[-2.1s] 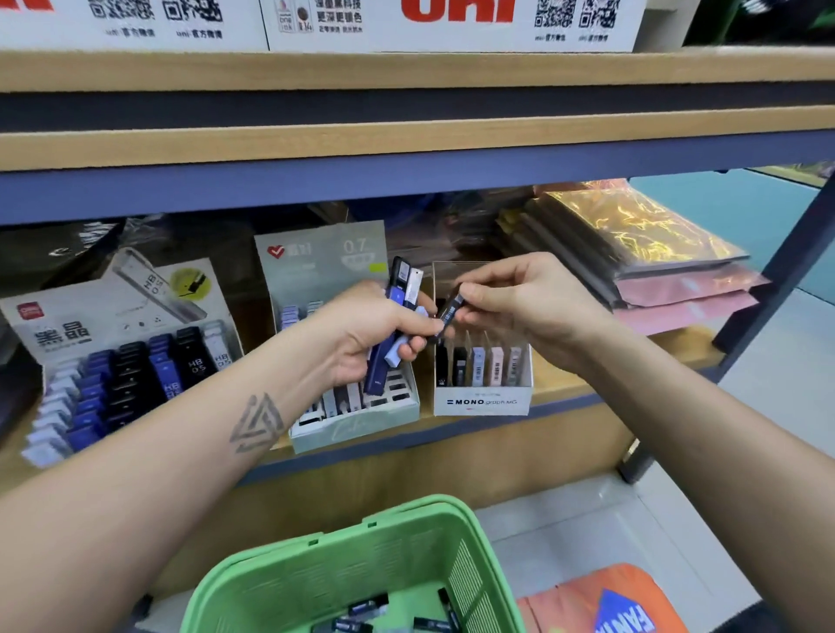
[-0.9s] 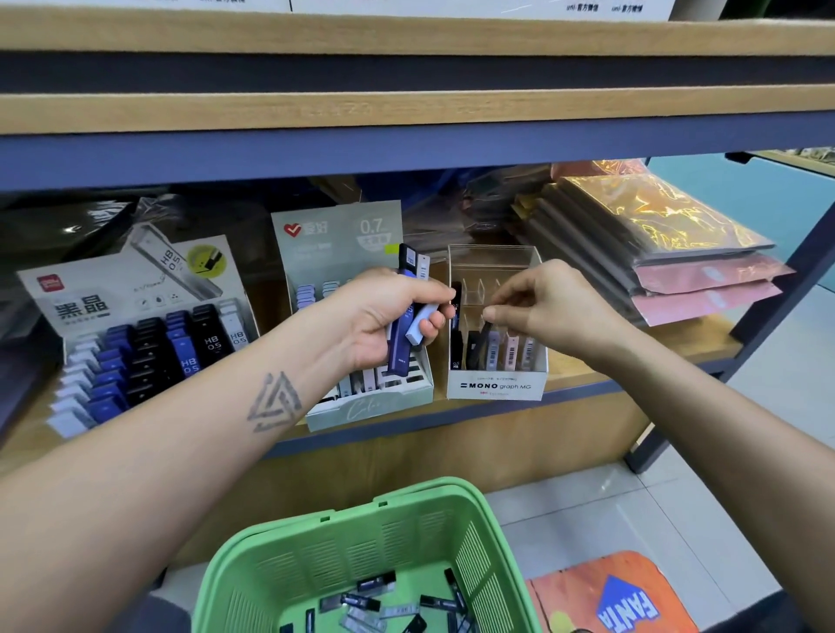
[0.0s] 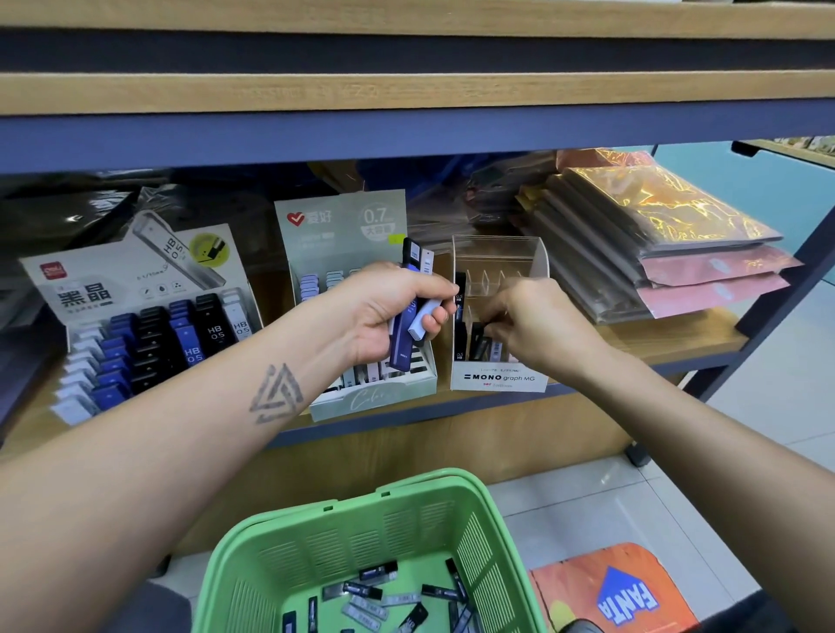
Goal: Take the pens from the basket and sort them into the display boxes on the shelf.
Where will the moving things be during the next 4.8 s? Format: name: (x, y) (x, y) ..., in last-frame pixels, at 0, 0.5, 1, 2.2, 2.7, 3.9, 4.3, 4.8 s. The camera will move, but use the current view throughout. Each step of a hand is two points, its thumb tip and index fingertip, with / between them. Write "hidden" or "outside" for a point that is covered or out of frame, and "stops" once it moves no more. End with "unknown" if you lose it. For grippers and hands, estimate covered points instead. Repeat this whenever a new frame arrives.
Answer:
light blue lead case: (424, 318) (422, 323) (440, 325) (490, 299) (510, 308) (510, 341) (501, 343) (501, 343)
small black lead case: hidden hidden hidden (434, 339) hidden (438, 339) (442, 341) (452, 348)
small white lead case: (427, 265) (425, 268) (433, 272) (448, 278) (458, 280) (447, 280) (449, 286) (456, 291)
blue HB lead case: (403, 335) (403, 338) (412, 344) (410, 352) (422, 352) (414, 353) (417, 357) (422, 365)
black HB lead case: (411, 258) (411, 261) (416, 268) (428, 271) (439, 275) (429, 272) (431, 280) (434, 290)
left hand: (457, 298)/(454, 298) (456, 301)/(455, 303) (456, 304)/(463, 306) (469, 320)/(471, 315) (479, 313)/(482, 321) (466, 319)/(464, 321) (473, 319)/(465, 317) (483, 319)/(481, 327)
right hand: (492, 323)/(478, 324) (502, 332)/(487, 337) (456, 297)/(449, 290) (510, 285)/(504, 280) (534, 305)/(529, 298) (516, 322)/(509, 318) (520, 327)/(500, 316) (486, 330)/(471, 304)

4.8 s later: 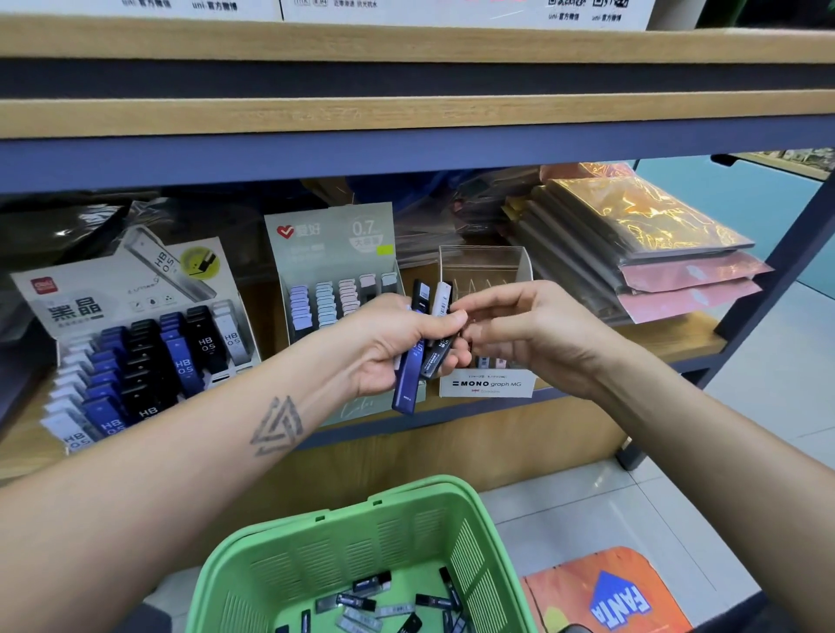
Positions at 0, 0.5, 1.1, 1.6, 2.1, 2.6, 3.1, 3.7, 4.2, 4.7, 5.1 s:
small black lead case: (438, 355) (463, 329) (471, 336) (501, 315) (479, 319) (478, 313) (460, 333) (450, 349) (472, 350) (464, 349) (464, 349)
small white lead case: (441, 300) (438, 314) (454, 299) (440, 296) (446, 305) (436, 304) (431, 295) (433, 277) (415, 275) (421, 289) (444, 315)
blue HB lead case: (410, 372) (406, 373) (422, 363) (417, 361) (417, 372) (408, 371) (398, 365) (408, 349) (392, 349) (393, 363) (394, 383)
black HB lead case: (420, 299) (422, 305) (436, 292) (425, 288) (429, 297) (420, 295) (415, 286) (413, 265) (395, 265) (400, 283) (420, 306)
left hand: (467, 327)/(466, 335) (461, 326)/(466, 341) (476, 323)/(468, 326) (462, 322)/(455, 318) (466, 349)/(461, 333) (459, 342)/(458, 331) (447, 332)/(440, 325) (458, 314)/(437, 295) (439, 314)/(423, 302) (448, 324)/(433, 320) (458, 341)/(454, 342)
right hand: (471, 337)/(456, 312) (482, 326)/(476, 300) (488, 333)/(485, 326) (502, 306)/(495, 285) (498, 318)/(486, 295) (498, 311)/(487, 290) (456, 337)/(448, 333) (467, 334)/(468, 319) (482, 333)/(476, 325) (490, 323)/(476, 323) (449, 314)/(442, 312)

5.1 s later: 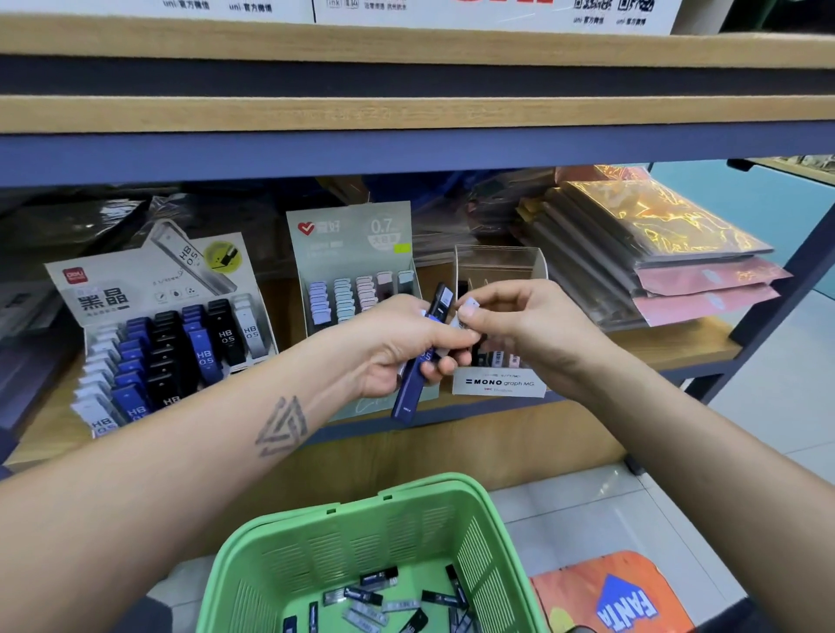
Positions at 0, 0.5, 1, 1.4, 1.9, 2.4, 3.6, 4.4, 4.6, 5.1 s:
small white lead case: (463, 313) (473, 313) (538, 324) (538, 349) stops
blue HB lead case: (412, 378) (409, 367) (427, 370) (427, 376) (436, 384) (455, 357) (185, 351) (178, 362) (180, 366) (183, 372)
black HB lead case: (440, 304) (425, 291) (444, 294) (450, 299) (456, 310) (433, 305) (126, 309) (86, 321) (85, 322) (172, 321)
small white lead case: hidden hidden (416, 355) (418, 361) (423, 366) (420, 348) (110, 357) (69, 343) (64, 355) (119, 364)
left hand: (477, 339)/(472, 340) (458, 327)/(465, 334) (474, 330)/(469, 329) (473, 339)/(468, 340) (480, 349)/(480, 349) (467, 306)/(474, 299) (168, 319)/(182, 316) (120, 314)/(134, 317) (116, 310)/(142, 307) (181, 310)/(218, 327)
right hand: (468, 313)/(461, 310) (499, 304)/(493, 292) (550, 311)/(553, 303) (545, 340)/(540, 333) (556, 333)/(548, 326) (469, 351)/(460, 329) (197, 298)/(187, 293) (194, 340)/(179, 339) (202, 342)/(182, 345) (204, 286)/(204, 272)

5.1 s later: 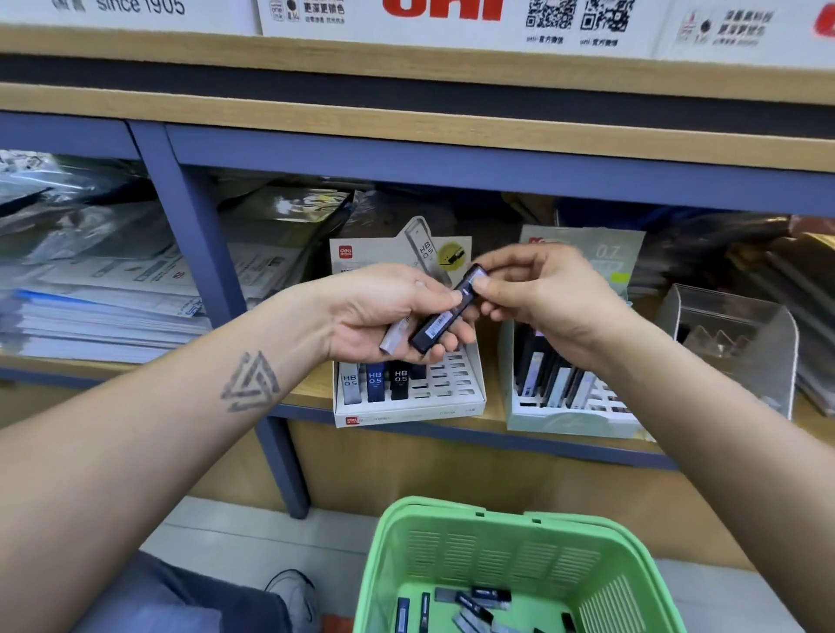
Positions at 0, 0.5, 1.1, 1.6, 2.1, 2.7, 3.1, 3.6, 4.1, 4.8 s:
black HB lead case: (447, 309) (563, 318) (478, 310) (444, 324) (440, 328) (438, 338) stops
small white lead case: (394, 335) (496, 334) (402, 301) (392, 316) (396, 307) (445, 306) (530, 294) (732, 341) (809, 417) (786, 422)
left hand: (458, 302)/(469, 322) (550, 343)/(551, 343) (446, 279)/(440, 287) (409, 317)/(420, 312) (396, 303)/(415, 309) (452, 315)/(457, 315) (506, 311)/(511, 301) (689, 351)/(692, 356) (706, 414)/(727, 378) (718, 422)/(742, 381)
right hand: (476, 284)/(473, 271) (600, 300)/(593, 278) (486, 289)/(488, 275) (454, 307)/(449, 299) (445, 312)/(439, 302) (478, 290)/(471, 285) (561, 304)/(556, 279) (750, 330)/(751, 318) (809, 406)/(813, 399) (787, 420)/(782, 408)

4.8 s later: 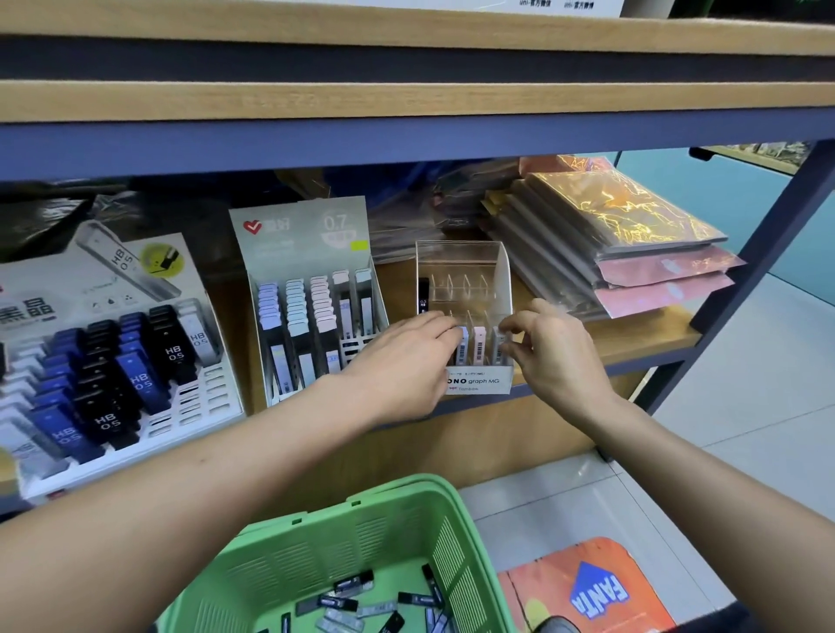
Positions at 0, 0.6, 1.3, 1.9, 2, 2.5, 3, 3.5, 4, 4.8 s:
left hand: (449, 362)/(465, 319) (344, 464)/(354, 446) outside outside outside outside outside outside outside (325, 626)/outside
right hand: (507, 342)/(502, 332) (396, 468)/(375, 468) outside/(360, 620) outside/(359, 621) outside/(359, 614) outside/(351, 629) outside/(367, 577) outside/(368, 611) outside outside

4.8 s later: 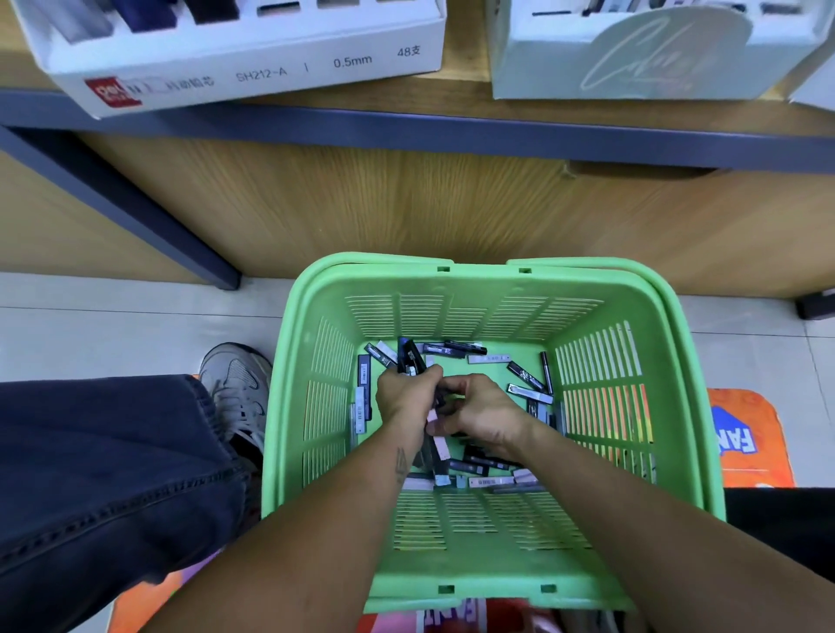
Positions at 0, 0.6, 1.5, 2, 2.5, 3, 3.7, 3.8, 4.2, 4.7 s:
bunch of lead cases: (424, 405) (432, 394) (428, 389) (461, 405) (511, 416) hidden hidden hidden hidden hidden
blue HB lead case: hidden (407, 350) (411, 351) (469, 360) (560, 276) (558, 121) outside outside outside outside
left hand: (436, 375)/(420, 377) (453, 377)/(419, 364) (465, 388)/(427, 367) (489, 438)/(469, 384) (507, 419)/(525, 375) (464, 256)/(506, 183) unknown
right hand: (431, 438)/(421, 402) (466, 438)/(449, 420) (453, 443)/(434, 416) (472, 351)/(472, 341) (589, 240)/(590, 238) (633, 18)/(621, 13) outside outside outside unknown

